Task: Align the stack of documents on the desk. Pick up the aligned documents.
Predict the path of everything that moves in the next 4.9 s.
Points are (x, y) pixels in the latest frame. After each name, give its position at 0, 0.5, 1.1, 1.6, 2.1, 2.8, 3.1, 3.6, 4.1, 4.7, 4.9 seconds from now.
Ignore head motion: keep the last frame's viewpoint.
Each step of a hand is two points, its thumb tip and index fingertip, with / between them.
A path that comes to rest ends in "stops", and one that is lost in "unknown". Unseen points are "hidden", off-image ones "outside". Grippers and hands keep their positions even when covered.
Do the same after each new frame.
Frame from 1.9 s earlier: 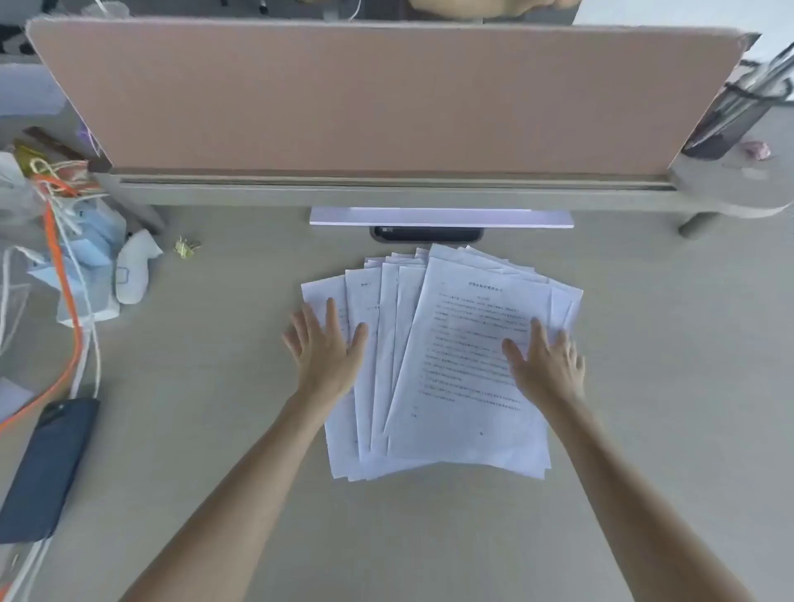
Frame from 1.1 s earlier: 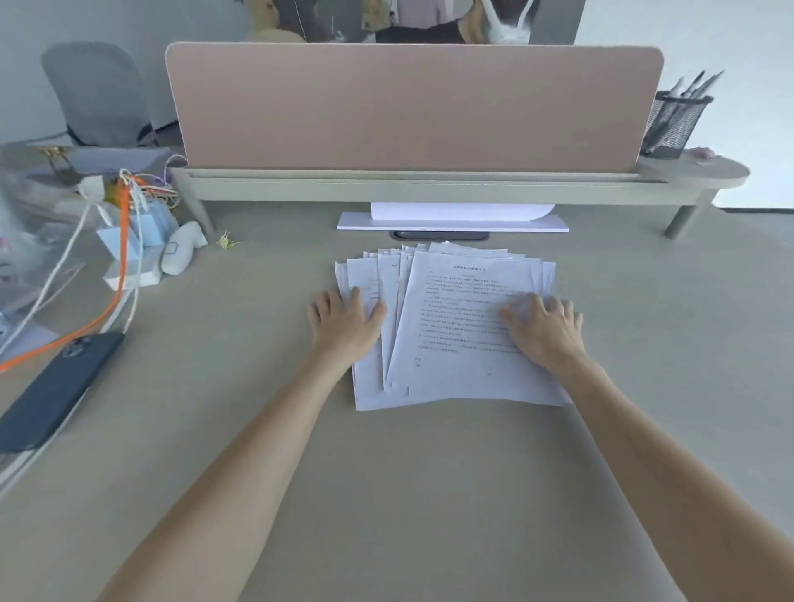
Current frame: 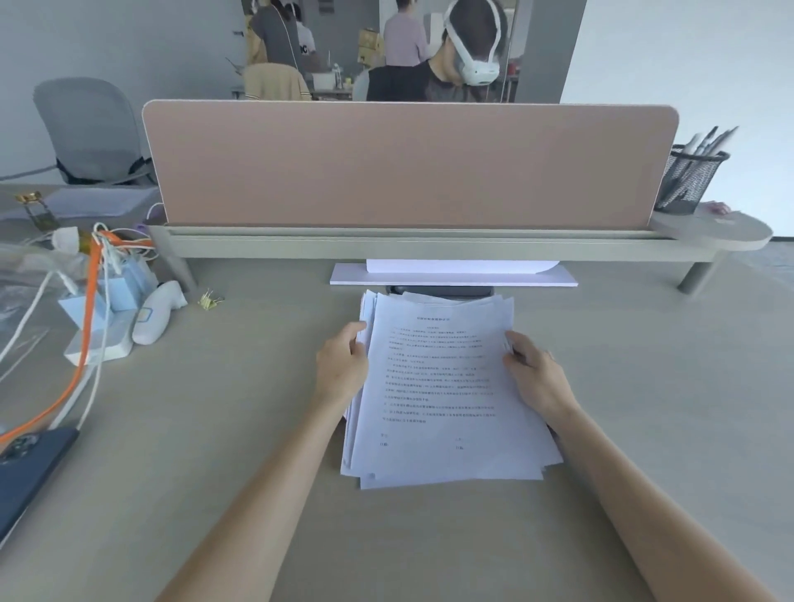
stack of white printed documents: (440, 385) (441, 389) (460, 398) (450, 385) (472, 276) (481, 289) (481, 290) (475, 293) (479, 280) stops
left hand: (349, 345)/(364, 324) (349, 356)/(367, 352) (382, 363)/(375, 367) (409, 351)/(404, 338) (415, 283)/(414, 261) (430, 263)/(434, 252) (427, 285)/(435, 273) (424, 298)/(435, 288) (438, 299)/(431, 295) (441, 330)/(439, 325) (437, 327)/(435, 326)
right hand: (512, 358)/(505, 341) (526, 368)/(511, 379) (530, 373)/(544, 375) (510, 365)/(505, 366) (538, 299)/(527, 272) (570, 222)/(581, 191) (568, 224)/(622, 122) (566, 219)/(575, 153) (542, 273)/(544, 261) (532, 303)/(536, 282) (523, 310)/(526, 293)

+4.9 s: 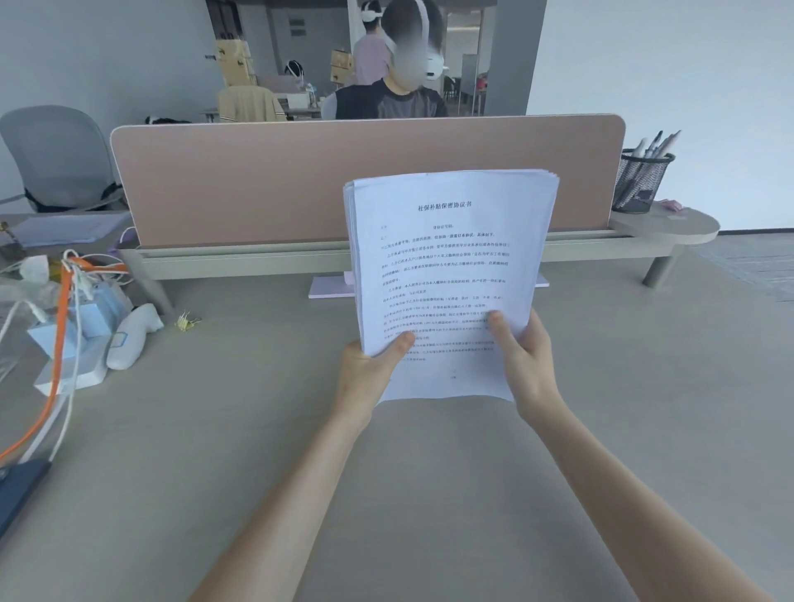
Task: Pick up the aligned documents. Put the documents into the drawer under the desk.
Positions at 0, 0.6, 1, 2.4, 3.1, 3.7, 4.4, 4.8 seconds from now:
stack of white printed documents: (447, 288) (463, 337) (499, 397) outside outside outside outside outside
left hand: (411, 333)/(410, 332) (431, 347)/(434, 353) (446, 396)/(458, 401) outside outside outside outside outside
right hand: (492, 311)/(494, 295) (532, 350)/(533, 351) (583, 423)/(563, 397) unknown

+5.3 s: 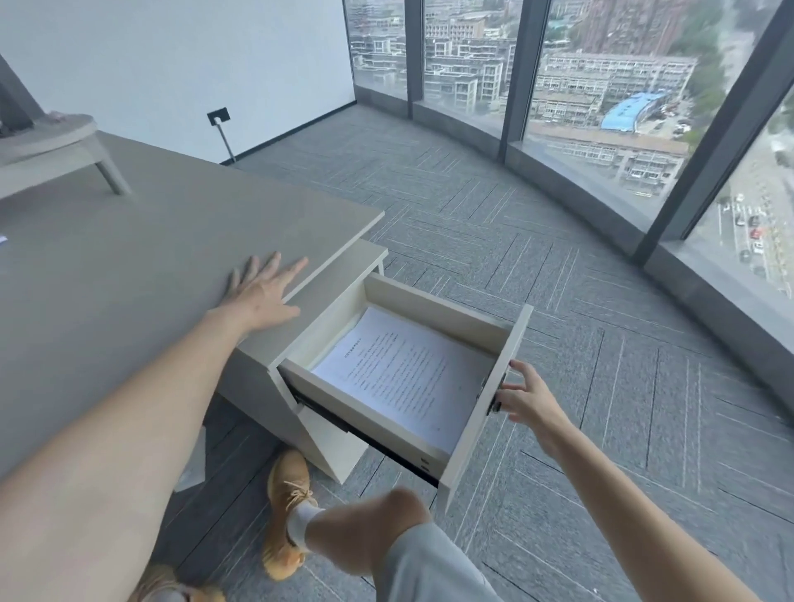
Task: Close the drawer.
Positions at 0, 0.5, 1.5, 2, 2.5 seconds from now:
light grey cabinet drawer: (409, 382) (377, 359) (341, 334) (340, 330) (338, 328)
right hand: (495, 397)/(504, 365) (421, 358)/(436, 335) (348, 333)/(368, 310) (335, 327)/(355, 305) (333, 327)/(343, 315)

